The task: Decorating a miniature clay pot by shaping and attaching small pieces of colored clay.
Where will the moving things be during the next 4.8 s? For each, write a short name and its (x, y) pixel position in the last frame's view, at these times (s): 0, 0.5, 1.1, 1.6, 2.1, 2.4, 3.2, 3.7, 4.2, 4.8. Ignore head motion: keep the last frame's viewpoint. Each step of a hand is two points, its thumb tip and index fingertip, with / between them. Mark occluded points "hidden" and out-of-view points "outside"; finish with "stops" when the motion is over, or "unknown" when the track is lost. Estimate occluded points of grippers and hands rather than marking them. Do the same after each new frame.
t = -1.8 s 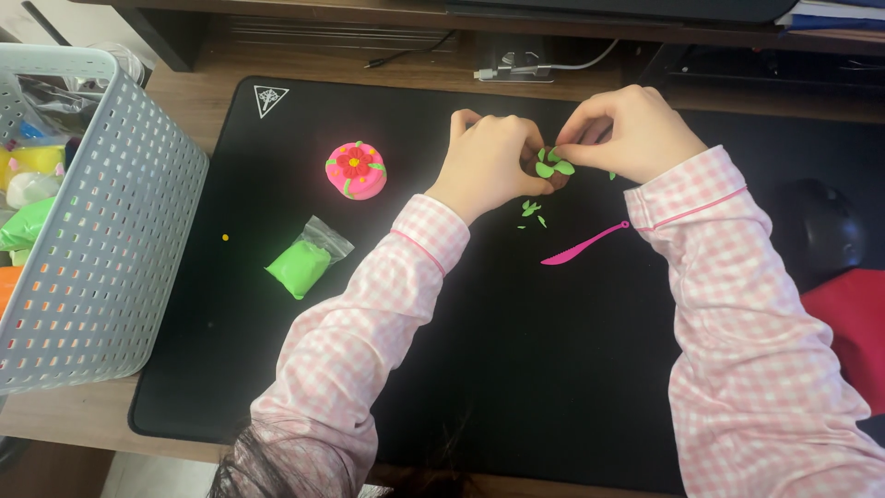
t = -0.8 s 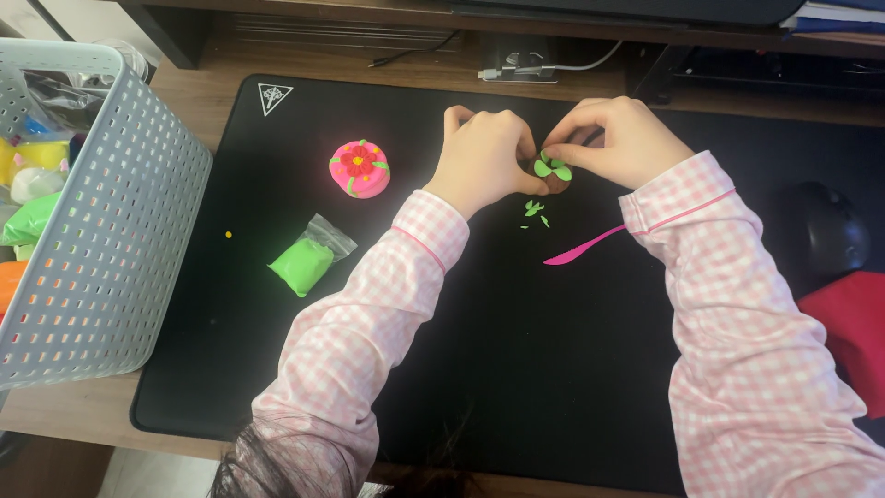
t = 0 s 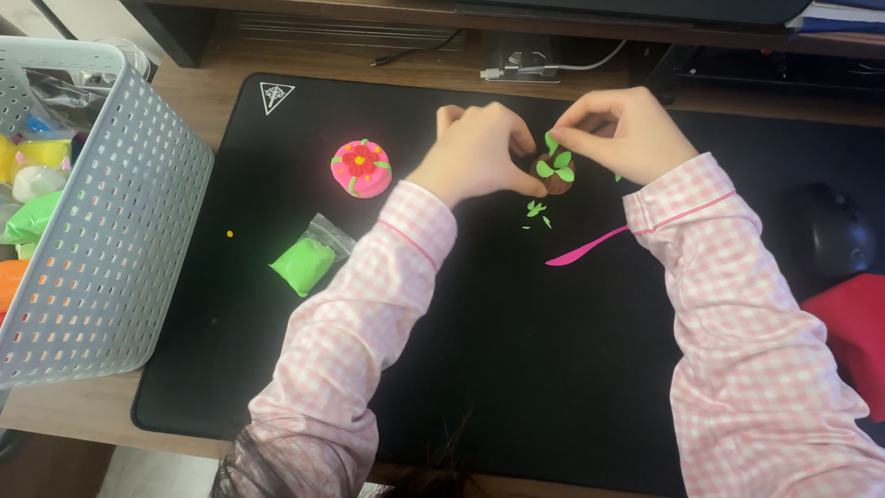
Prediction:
green clay leaf: (550, 141) (553, 122) (553, 147) stops
left hand: (555, 195)/(528, 162) (559, 140)/(545, 153) (537, 137)/(532, 140) (534, 141)/(534, 150) (548, 143)/(544, 155) (539, 147)/(543, 153) (534, 152)/(544, 156) (536, 152)/(542, 156) stops
right hand: (552, 138)/(554, 139) (556, 118)/(560, 126) (555, 145)/(557, 144) (559, 136)/(557, 139) (566, 157)/(566, 156) (563, 162)/(567, 159) (561, 163)/(566, 159) (564, 157)/(569, 155) (565, 145)/(573, 148) (561, 151)/(569, 146)

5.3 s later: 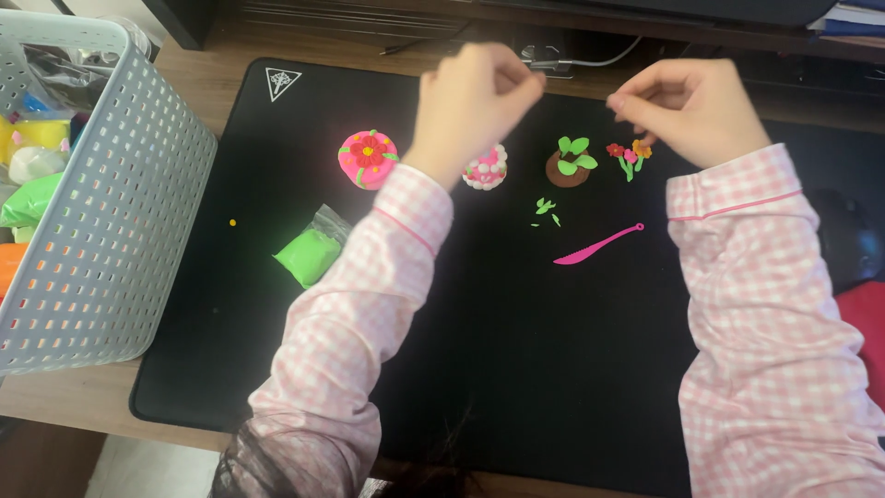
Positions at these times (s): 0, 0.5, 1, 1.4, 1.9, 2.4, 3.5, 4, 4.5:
small lump of green clay: hidden (427, 228) (427, 228) (427, 228) (427, 228) (427, 228) (631, 108) (613, 124) (620, 98)
left hand: (540, 81)/(530, 95) (497, 49)/(496, 58) (477, 51)/(470, 62) (475, 49)/(464, 59) (468, 49)/(457, 58) (485, 56)/(476, 61) (614, 104)/(606, 106) (602, 111)/(584, 137) (592, 102)/(573, 134)
right hand: (609, 104)/(613, 107) (619, 154)/(618, 156) (576, 138)/(575, 139) (567, 144)/(567, 141) (573, 129)/(573, 126) (448, 218)/(452, 218) (594, 108)/(599, 105) (577, 119)/(594, 113) (617, 78)/(613, 85)

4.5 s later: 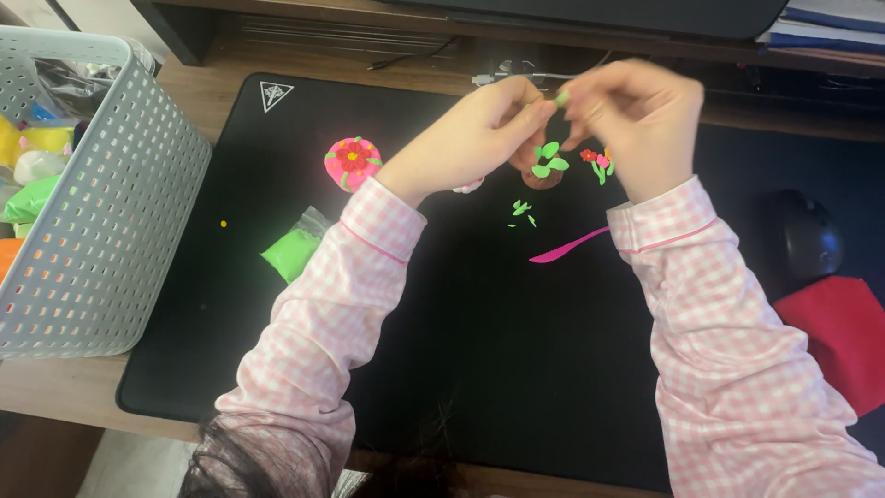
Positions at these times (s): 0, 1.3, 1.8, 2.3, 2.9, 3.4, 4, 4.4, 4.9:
small lump of green clay: (561, 100) (551, 214) (518, 211) (522, 211) (523, 205) (509, 203) (532, 204) (523, 203) (522, 208)
left hand: (547, 107)/(533, 137) (522, 213)/(528, 214) (522, 221)/(522, 199) (535, 218)/(532, 213) (522, 196)/(534, 208) (523, 209)/(521, 214) (532, 214)/(530, 194) (521, 201)/(524, 199) (523, 211)/(520, 214)
right hand: (569, 85)/(567, 92) (561, 216)/(555, 213) (540, 224)/(536, 203) (527, 218)/(530, 215) (528, 206)/(527, 202) (520, 216)/(510, 205) (534, 208)/(531, 204) stops

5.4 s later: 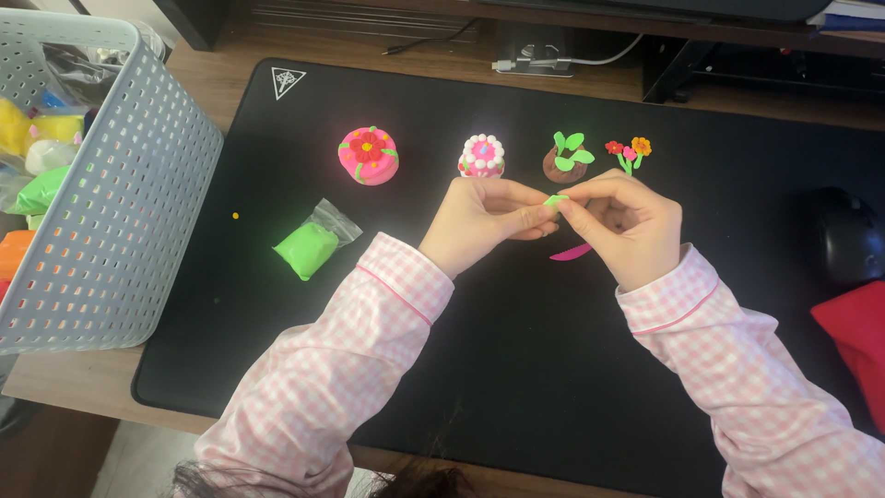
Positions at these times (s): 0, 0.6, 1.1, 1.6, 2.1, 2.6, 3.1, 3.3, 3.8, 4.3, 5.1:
left hand: (555, 210)/(554, 203) (549, 195)/(550, 191) (547, 196)/(551, 196) (557, 205)/(554, 191) (560, 199)/(559, 199) (560, 208)/(559, 201) (565, 216)/(564, 192) (561, 224)/(562, 197) stops
right hand: (561, 200)/(563, 194) (568, 212)/(557, 207) (558, 215)/(561, 192) (565, 202)/(567, 194) (559, 207)/(561, 192) (563, 202)/(560, 199) (573, 201)/(560, 211) (570, 207)/(556, 217) (565, 213)/(554, 225) (563, 211)/(553, 222) (568, 210)/(563, 222)

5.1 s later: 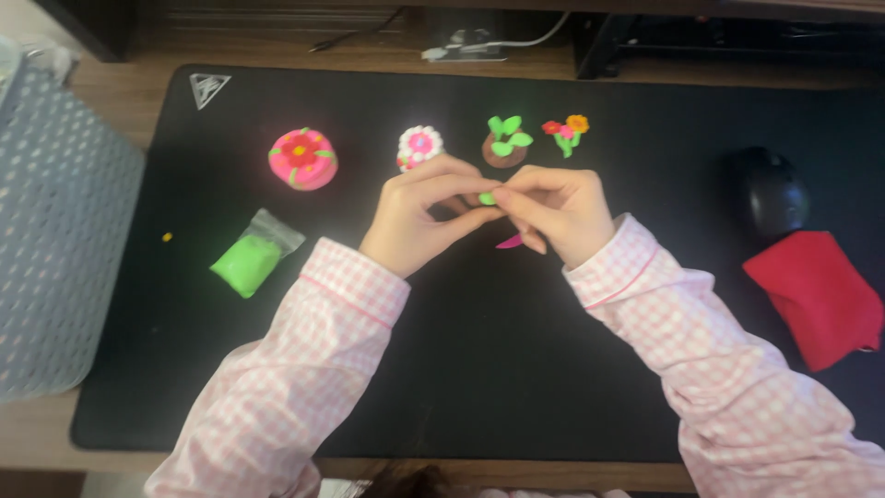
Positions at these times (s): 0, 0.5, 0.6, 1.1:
left hand: (497, 214)/(498, 186) (492, 205)/(496, 187) (493, 206)/(497, 188) (490, 195)/(493, 183)

